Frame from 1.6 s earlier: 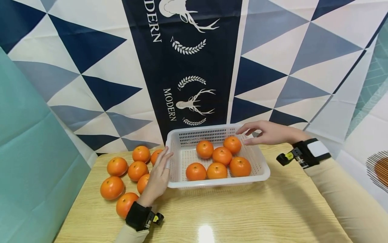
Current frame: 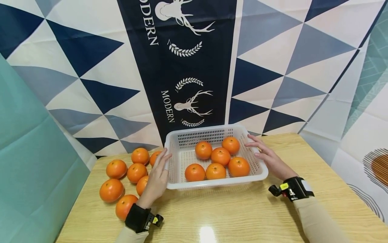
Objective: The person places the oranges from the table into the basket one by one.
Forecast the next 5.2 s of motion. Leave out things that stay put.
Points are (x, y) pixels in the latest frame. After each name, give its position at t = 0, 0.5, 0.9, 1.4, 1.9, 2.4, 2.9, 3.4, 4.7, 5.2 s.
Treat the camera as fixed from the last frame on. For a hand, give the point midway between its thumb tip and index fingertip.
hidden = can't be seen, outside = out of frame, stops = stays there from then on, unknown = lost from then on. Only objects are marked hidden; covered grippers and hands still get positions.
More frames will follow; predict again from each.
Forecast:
orange: (144, 186) (144, 186) (144, 186) (144, 186) (144, 186) (144, 186) (147, 187) (147, 186) (146, 169) (163, 160)
left hand: (176, 161) (176, 161) (175, 160) (173, 157) (167, 156) (149, 171) (153, 180) (157, 185) (157, 168) (173, 159)

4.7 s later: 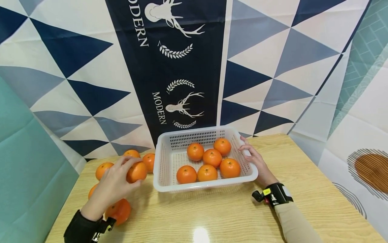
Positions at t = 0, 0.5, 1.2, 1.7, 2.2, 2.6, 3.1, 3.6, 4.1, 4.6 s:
orange: (136, 172) (154, 162) (174, 154) (176, 159) (176, 163) stops
left hand: (148, 170) (164, 161) (185, 155) (186, 161) (185, 166) (185, 167) (186, 168) (188, 166) (188, 157) (182, 153)

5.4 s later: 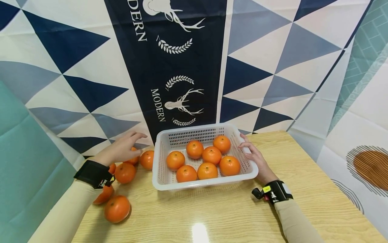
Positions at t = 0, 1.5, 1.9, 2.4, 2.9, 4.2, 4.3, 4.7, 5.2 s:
orange: (149, 160) (150, 159) (150, 159) (148, 156) (141, 148) (154, 136) (158, 137) (170, 136) (176, 140)
left hand: (150, 145) (161, 158) (161, 158) (157, 157) (149, 148) (162, 137) (166, 137) (179, 137) (185, 140)

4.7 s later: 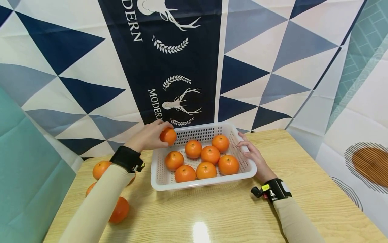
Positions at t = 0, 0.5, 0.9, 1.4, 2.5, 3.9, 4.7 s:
orange: (168, 136) (174, 140) (172, 143) stops
left hand: (177, 137) (183, 140) (181, 144) (182, 145) (182, 145) (180, 137) (158, 136)

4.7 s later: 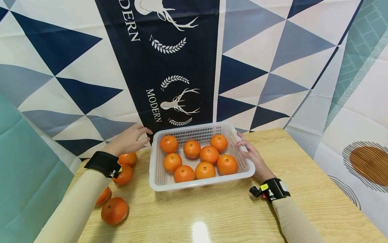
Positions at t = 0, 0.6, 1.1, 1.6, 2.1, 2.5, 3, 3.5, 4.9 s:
orange: (128, 157) (128, 157) (128, 157) (128, 157) (129, 157) (129, 158) (129, 153) (130, 147) (172, 142)
left hand: (156, 136) (140, 139) (139, 148) (141, 153) (141, 156) (141, 156) (140, 150) (142, 144) (183, 141)

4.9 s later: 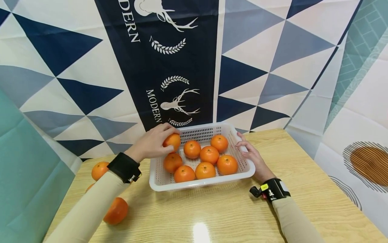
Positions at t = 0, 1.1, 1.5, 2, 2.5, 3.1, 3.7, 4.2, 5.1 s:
orange: (172, 142) (192, 150) (191, 153) stops
left hand: (183, 141) (202, 149) (203, 153) (203, 157) (203, 156) (199, 143) (174, 140) (148, 149) (138, 166)

